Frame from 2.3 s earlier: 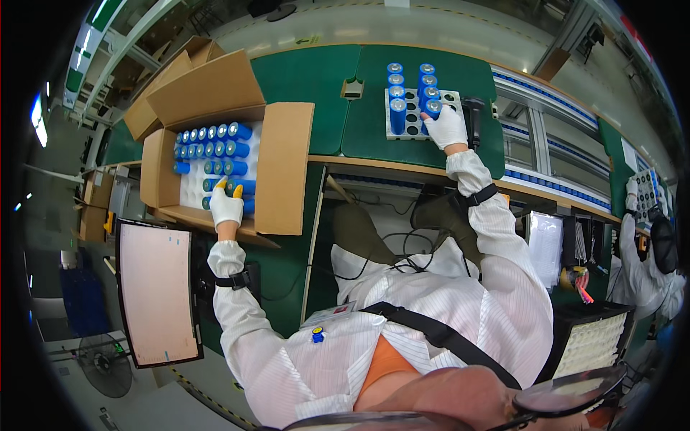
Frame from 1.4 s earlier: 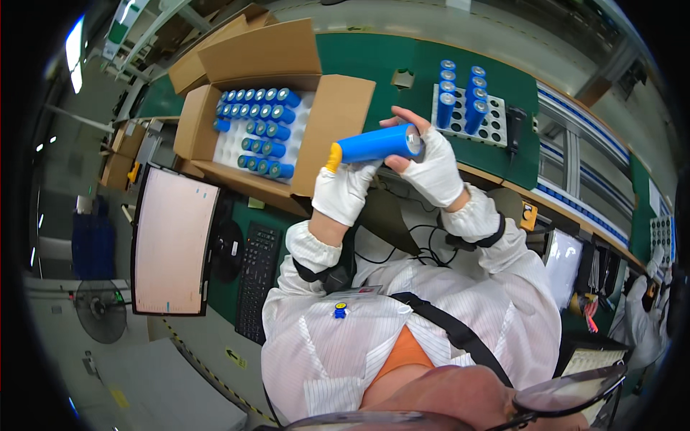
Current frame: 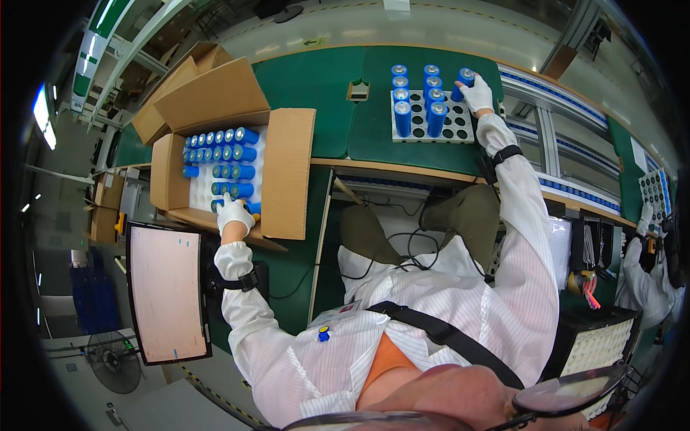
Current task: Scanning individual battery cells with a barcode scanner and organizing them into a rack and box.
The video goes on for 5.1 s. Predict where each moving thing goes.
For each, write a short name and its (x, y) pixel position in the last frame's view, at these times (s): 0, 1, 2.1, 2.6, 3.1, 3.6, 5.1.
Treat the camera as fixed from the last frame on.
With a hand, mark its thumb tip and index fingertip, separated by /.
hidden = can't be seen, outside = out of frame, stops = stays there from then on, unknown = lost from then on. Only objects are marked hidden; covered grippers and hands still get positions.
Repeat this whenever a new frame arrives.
blue cylindrical battery cell: (232, 206) (216, 192) (402, 151) (475, 93) (466, 94) stops
blue cylindrical battery cell: hidden hidden hidden hidden (242, 138) (241, 137) (361, 144)
left hand: (255, 219)/(244, 204) (202, 212)/(208, 203) (314, 198)/(315, 171) (238, 149)/(226, 142) (248, 139)/(236, 130) (248, 137)/(237, 131) (295, 176)/(277, 151)
right hand: (455, 81)/(469, 71) (450, 81)/(462, 73) (419, 140)/(420, 122) (470, 85)/(487, 86) (458, 89)/(472, 85) (455, 91)/(471, 89) (388, 122)/(379, 120)

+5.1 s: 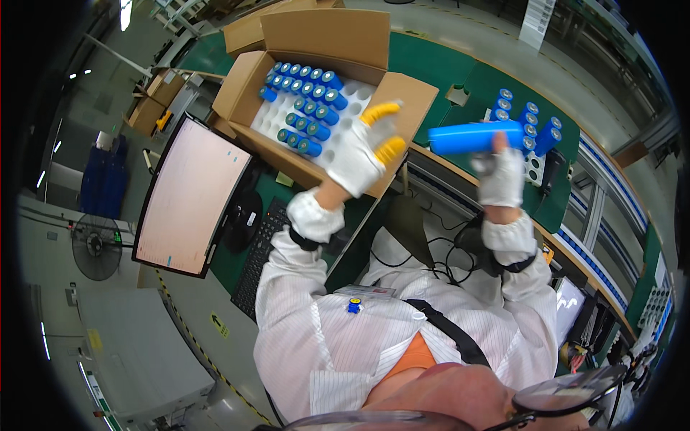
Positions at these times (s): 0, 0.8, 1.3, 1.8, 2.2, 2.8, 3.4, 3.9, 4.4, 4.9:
blue cylindrical battery cell: (475, 138) (544, 155) (542, 151) stops
blue cylindrical battery cell: hidden (327, 102) (314, 90) (397, 141) (501, 192) (518, 196) (554, 170) (543, 164) stops
left hand: (399, 138)/(390, 108) (330, 105)/(321, 91) (311, 92)/(301, 83) (353, 139)/(368, 128) (456, 173)/(481, 184) (488, 202)/(488, 179) (407, 164)/(411, 144) (359, 88)/(361, 78) (322, 101)/(317, 93) (329, 126)/(321, 105)
right hand: (499, 132)/(487, 127) (539, 149)/(552, 149) (535, 146)/(546, 152) (512, 176)/(529, 147) (491, 208)/(515, 177) (519, 196)/(525, 185) (548, 164)/(562, 165) (536, 158)/(549, 161) (537, 158)/(551, 162) (548, 173)/(548, 173)

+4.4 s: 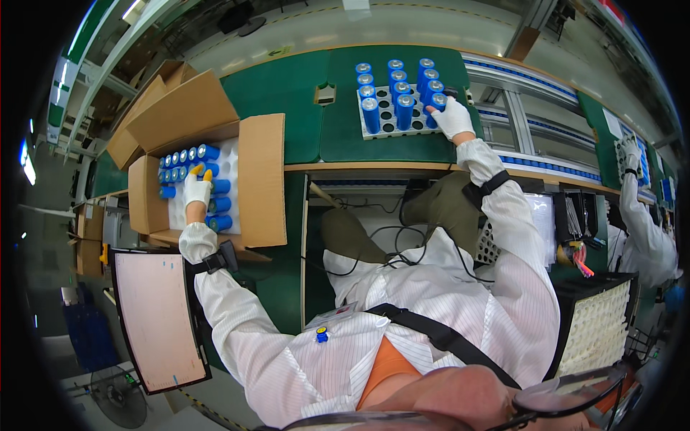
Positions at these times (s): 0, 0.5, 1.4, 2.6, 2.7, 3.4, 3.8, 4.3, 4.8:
blue cylindrical battery cell: hidden (220, 184) (207, 180) (351, 66) (359, 64) (374, 66) (378, 81) stops
black handheld barcode scanner: hidden (460, 104) (415, 145) (425, 144) (430, 141) (435, 140) stops
left hand: (211, 172)/(204, 167) (229, 190)/(213, 175) (181, 188)/(187, 183) (349, 43)/(348, 47) (364, 38)/(358, 39) (378, 64)/(367, 51) (381, 79)/(372, 65) stops
right hand: (430, 106)/(446, 101) (453, 110)/(452, 111) (418, 157)/(411, 141) (412, 166)/(410, 156) (419, 160)/(416, 154) (423, 161)/(420, 152) stops

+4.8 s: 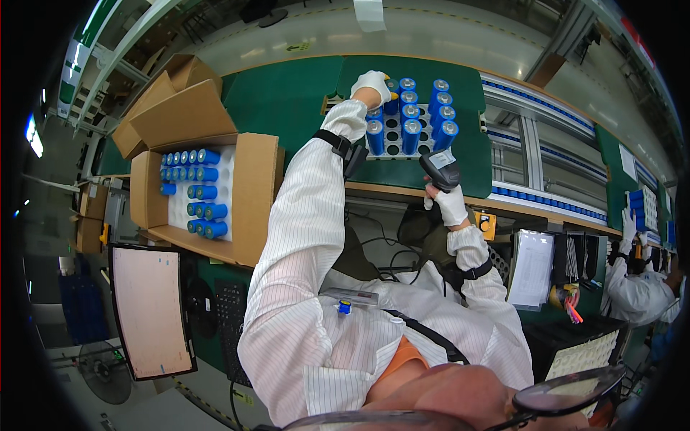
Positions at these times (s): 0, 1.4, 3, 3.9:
blue cylindrical battery cell: hidden hidden (208, 165) (369, 103)
black handheld barcode scanner: (440, 170) (440, 169) (453, 167) (408, 183)
left hand: (394, 97)/(386, 79) (256, 215)/(245, 197) (194, 146)/(199, 145) (369, 81)/(369, 81)
right hand: (428, 187)/(426, 178) (428, 186)/(428, 179) (439, 184)/(438, 177) (402, 209)/(405, 198)

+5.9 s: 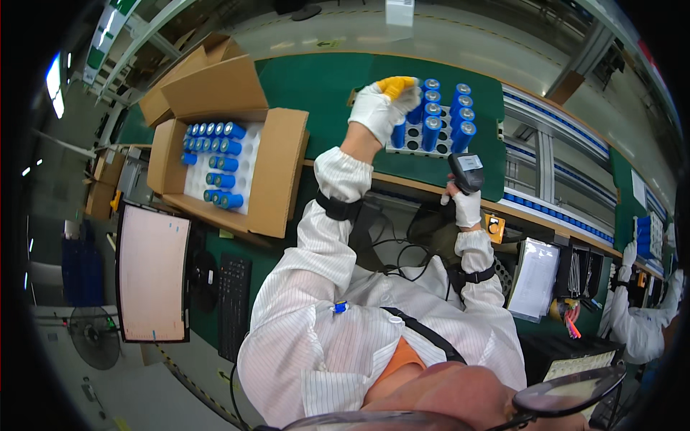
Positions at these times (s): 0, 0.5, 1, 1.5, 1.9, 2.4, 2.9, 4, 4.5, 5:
blue cylindrical battery cell: (209, 195) (209, 195) (209, 195) (209, 195) (208, 195) (208, 195) (222, 181) (323, 114) (399, 110) (417, 108)
black handheld barcode scanner: (466, 173) (468, 172) (470, 170) (472, 169) (472, 170) (466, 171) (470, 168) (370, 197) (462, 179) (474, 183)
left hand: (395, 80)/(406, 77) (329, 112)/(398, 105) (280, 175)/(300, 156) (231, 193)/(221, 186) (238, 200)/(229, 191) (219, 191)/(209, 187) (203, 174)/(209, 166) (316, 78)/(337, 92) (415, 96)/(401, 78) (422, 110)/(417, 90)
right hand: (448, 185)/(449, 176) (450, 184)/(449, 176) (451, 183)/(453, 175) (454, 181)/(456, 173) (452, 183)/(453, 175) (450, 185)/(450, 177) (451, 181)/(452, 173) (369, 213)/(370, 200) (444, 192)/(446, 185) (454, 189)/(455, 182)

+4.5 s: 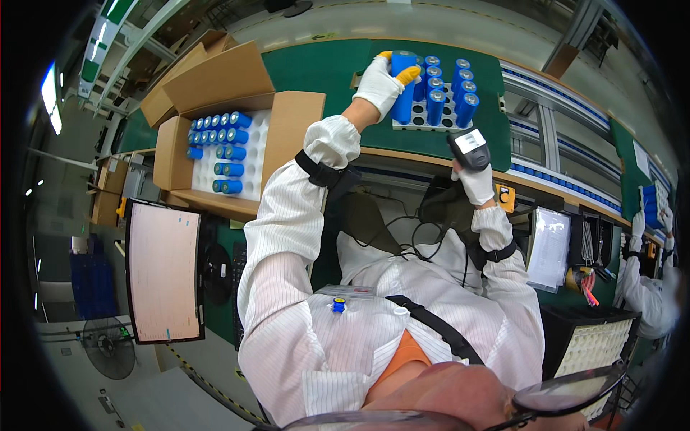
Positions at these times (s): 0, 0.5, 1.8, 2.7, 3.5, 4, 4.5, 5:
blue cylindrical battery cell: (403, 84) (420, 84) hidden (418, 91) stops
blue cylindrical battery cell: hidden hidden hidden (239, 122) (231, 131) (263, 110) (359, 97) (418, 98)
black handheld barcode scanner: (469, 150) (481, 154) (486, 152) (488, 150) (484, 147) (417, 161) (410, 170) (491, 147)
left hand: (418, 70)/(402, 55) (425, 87)/(418, 69) (430, 78)/(418, 70) (247, 123)/(233, 111) (205, 121)/(210, 123) (243, 87)/(263, 92) (364, 66)/(359, 72) (427, 108)/(418, 87)
right hand: (453, 163)/(454, 157) (462, 162)/(463, 154) (464, 159)/(464, 154) (467, 157)/(468, 153) (463, 157)/(464, 151) (405, 183)/(406, 168) (406, 196)/(405, 182) (471, 153)/(471, 151)

